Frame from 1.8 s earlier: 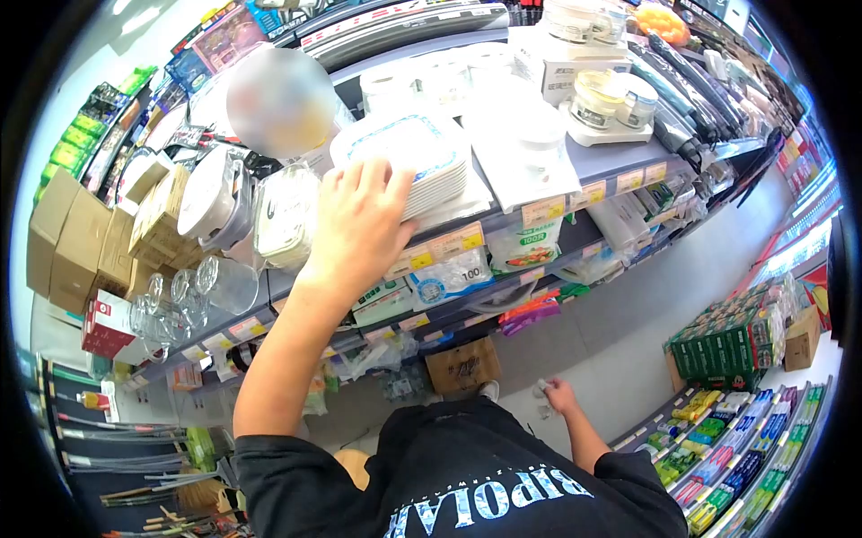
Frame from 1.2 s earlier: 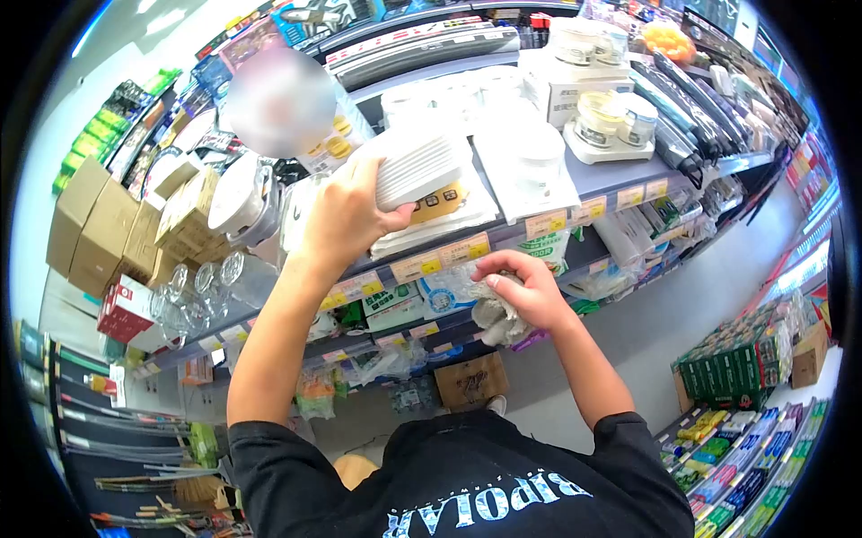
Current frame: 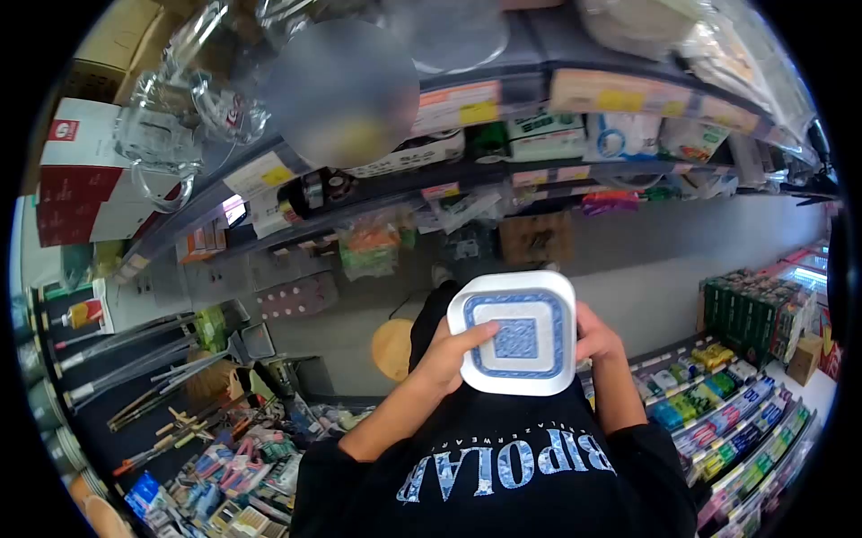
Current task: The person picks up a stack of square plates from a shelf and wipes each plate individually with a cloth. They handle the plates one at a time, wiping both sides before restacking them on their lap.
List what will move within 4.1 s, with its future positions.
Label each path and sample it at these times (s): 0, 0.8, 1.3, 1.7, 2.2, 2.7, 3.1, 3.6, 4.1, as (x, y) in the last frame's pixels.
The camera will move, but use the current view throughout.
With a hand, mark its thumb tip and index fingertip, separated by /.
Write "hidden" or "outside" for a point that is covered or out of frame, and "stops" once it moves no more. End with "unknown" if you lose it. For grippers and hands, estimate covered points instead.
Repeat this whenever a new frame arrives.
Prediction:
stack of blue-and-white square plates: (513, 335) (407, 328) (363, 320) (351, 338) (329, 342) (323, 349) (315, 357) (337, 330) (345, 330)
gray cloth: hidden hidden (394, 311) (364, 353) (356, 356) (369, 341) (367, 333) (386, 326) (373, 339)
left hand: (492, 328)/(495, 302) (393, 341)/(387, 315) (354, 327)/(354, 312) (346, 332)/(357, 318) (319, 331)/(341, 318) (320, 332)/(340, 321) (313, 341)/(325, 323) (324, 334)/(323, 323) (336, 330)/(332, 319)
right hand: (567, 358)/(531, 305) (426, 339)/(443, 316) (370, 339)/(384, 310) (351, 367)/(365, 327) (349, 367)/(343, 334) (358, 366)/(353, 348) (362, 357)/(360, 350) (387, 316)/(385, 307) (354, 337)/(354, 313)

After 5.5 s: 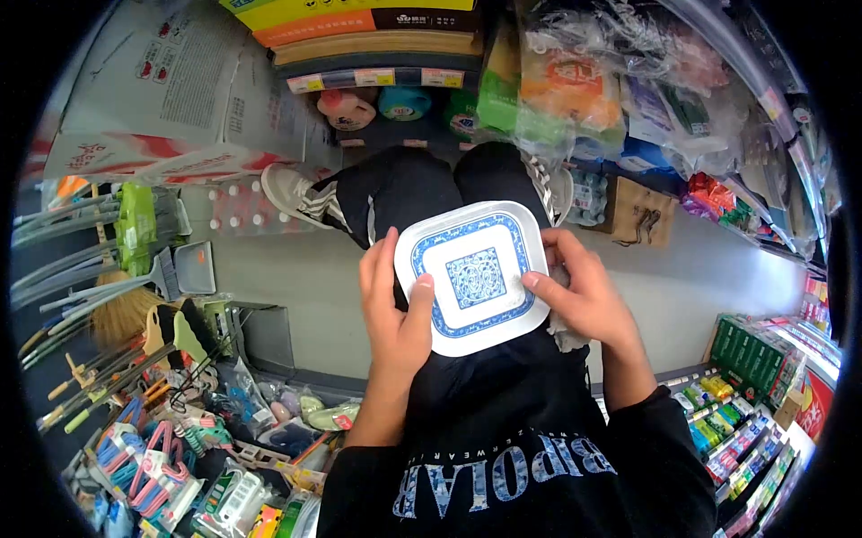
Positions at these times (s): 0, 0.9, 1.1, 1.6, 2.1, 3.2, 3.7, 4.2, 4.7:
stack of blue-and-white square plates: (473, 281) hidden hidden hidden hidden hidden hidden hidden (456, 268)
gray cloth: (567, 332) (589, 323) (600, 255) (542, 254) (498, 256) (606, 224) (605, 222) (556, 222) (548, 266)
blue-and-white square plate: (474, 277) (489, 280) (452, 255) (471, 272) (465, 274) (485, 271) (487, 266) (470, 248) (435, 268)
left hand: (420, 277)/(392, 235) (466, 343)/(407, 230) (428, 339)/(367, 241) (462, 367)/(381, 263) (465, 367)/(383, 270) (446, 337)/(410, 241) (449, 328)/(422, 233) (466, 318)/(424, 227) (422, 364)/(383, 306)
right hand: (528, 277)/(536, 248) (557, 263)/(565, 273) (619, 279)/(628, 241) (547, 279)/(551, 219) (498, 271)/(503, 246) (638, 205)/(626, 180) (620, 240)/(622, 186) (581, 280)/(570, 249) (489, 376)/(494, 342)

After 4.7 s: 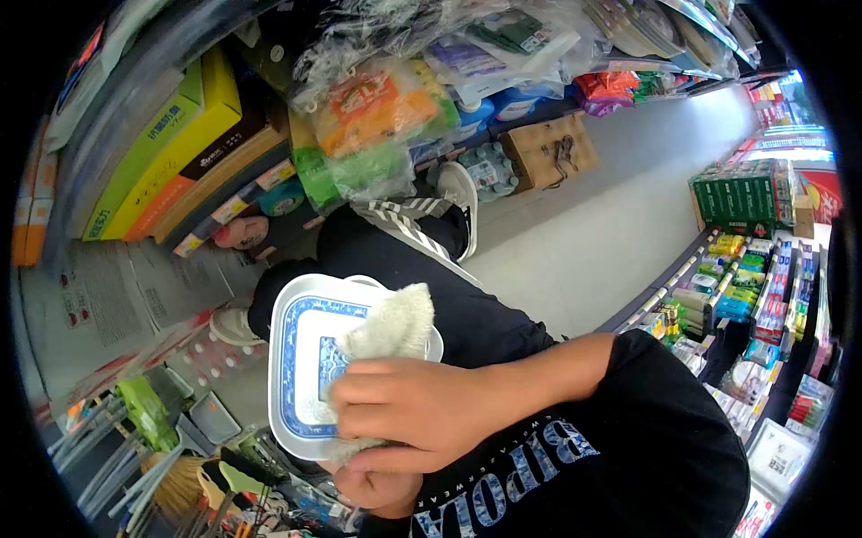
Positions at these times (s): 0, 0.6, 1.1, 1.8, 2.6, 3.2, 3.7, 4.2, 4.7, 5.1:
gray cloth: (387, 343) (467, 285) (475, 375) (434, 329) (445, 276) (468, 330) (456, 370) (445, 328) (359, 356) (339, 301)
blue-and-white square plate: (334, 367) (380, 360) (356, 367) (214, 258) (283, 220) (366, 293) (366, 345) (372, 338) (336, 354) (302, 368)
blue-and-white square plate: hidden hidden hidden (360, 366) (351, 368) (248, 412) (261, 387) (291, 393) (330, 351) (333, 358)
left hand: (358, 451)/(317, 414) (293, 421)/(308, 360) (286, 419)/(292, 363) (333, 390)/(286, 380) (315, 403)/(285, 386) (243, 446)/(222, 424) (272, 450)/(242, 394) (243, 449)/(246, 394) (255, 418)/(282, 333) (301, 458)/(275, 341)
right hand: (366, 466)/(364, 436) (449, 299)/(464, 283) (415, 358)/(422, 353) (358, 233)/(332, 213) (385, 202)/(367, 187) (434, 281)/(414, 266) (425, 333)/(408, 296) (422, 339)/(411, 295) (393, 378)/(365, 352) (354, 339)/(347, 270)

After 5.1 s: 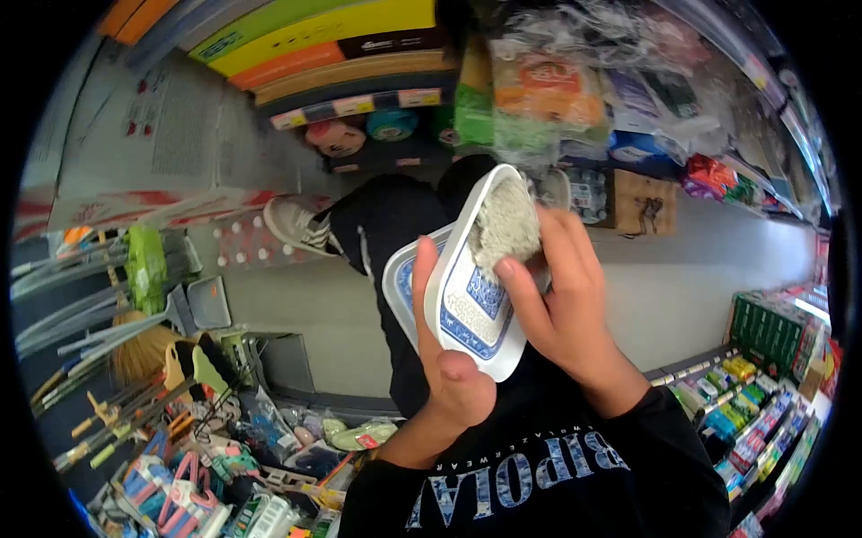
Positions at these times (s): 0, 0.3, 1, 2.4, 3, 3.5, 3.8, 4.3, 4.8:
gray cloth: (506, 229) (502, 260) (496, 241) (460, 340) (595, 263) (375, 410) (328, 372) (367, 298) (379, 384)
blue-and-white square plate: (483, 278) (498, 284) (474, 277) (484, 274) (473, 266) (368, 323) (382, 319) (343, 332) (297, 353)
left hand: (439, 370)/(411, 236) (436, 322)/(449, 225) (365, 323)/(418, 229) (345, 298)/(408, 229) (321, 288)/(405, 216) (352, 279)/(412, 224) (369, 277)/(429, 244) (319, 230)/(349, 166) (259, 291)/(273, 251)
right hand: (502, 271)/(527, 205) (486, 285)/(494, 231) (531, 264)/(517, 230) (498, 390)/(470, 370) (612, 270)/(602, 245) (426, 479)/(412, 471) (376, 470)/(356, 459) (418, 324)/(361, 302) (410, 430)/(375, 430)

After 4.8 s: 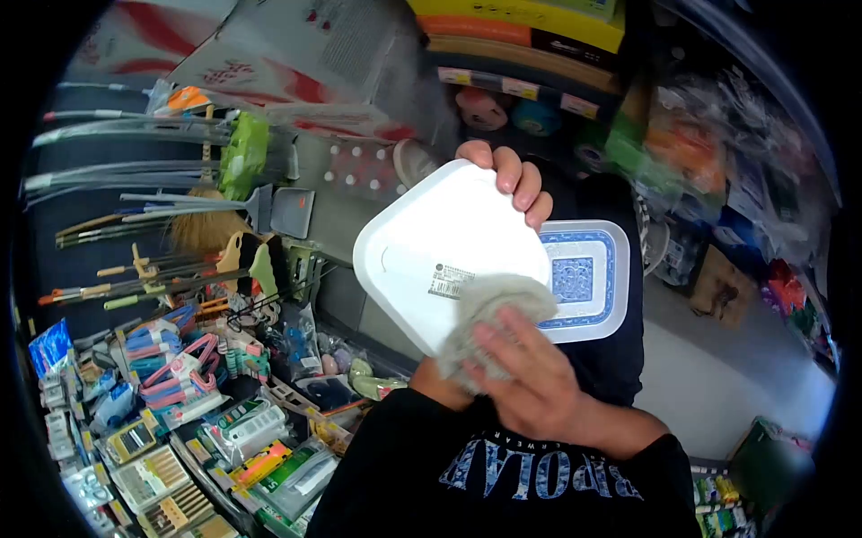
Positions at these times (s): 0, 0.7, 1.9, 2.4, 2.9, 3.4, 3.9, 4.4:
gray cloth: (492, 323) (514, 295) (621, 372) (641, 317) (642, 352) (640, 387) (659, 380) (687, 359)
blue-and-white square plate: (574, 280) (574, 280) (574, 280) (590, 281) (606, 281) (622, 282) (578, 346) (627, 277)
blue-and-white square plate: (451, 260) (445, 282) (515, 329) (583, 280) (580, 282) (607, 333) (633, 322) (669, 292)
blue-and-white square plate: hidden hidden hidden hidden hidden (578, 265) (569, 277) (430, 276)
left hand: (445, 191)/(481, 164) (436, 222)/(451, 200) (477, 273)/(476, 281) (528, 275)/(519, 265) (528, 288)/(513, 252) (555, 348)/(546, 297) (528, 273)/(513, 251) (365, 247)/(360, 206)
right hand: (495, 376)/(471, 362) (527, 347)/(511, 299) (597, 412)/(590, 338) (632, 303)/(638, 309) (625, 303)/(632, 281) (635, 356)/(638, 319) (658, 345)/(656, 310) (691, 325)/(690, 291)

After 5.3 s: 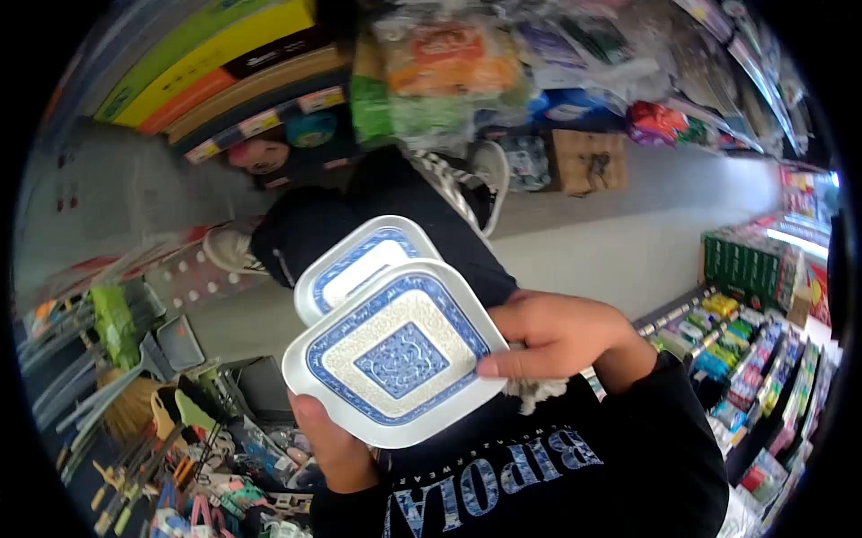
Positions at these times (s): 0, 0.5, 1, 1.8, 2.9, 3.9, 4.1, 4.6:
gray cloth: (536, 390) (547, 336) (533, 338) (469, 323) (328, 362) (346, 384) (323, 362) (382, 263)
blue-and-white square plate: (400, 358) (458, 252) (435, 257) (327, 299) (362, 328) (360, 304) (346, 313) (358, 320)
left hand: (278, 393)/(306, 328) outside outside (220, 347)/(247, 280) (274, 396)/(292, 281) (256, 343)/(283, 277) (239, 377)/(267, 266) (345, 398)/(270, 287)
right hand: (484, 375)/(460, 355) (525, 287)/(498, 272) (507, 292)/(478, 274) (471, 272)/(438, 239) (360, 386)/(329, 373) (389, 404)/(341, 397) (370, 393)/(328, 376) (425, 298)/(390, 278)

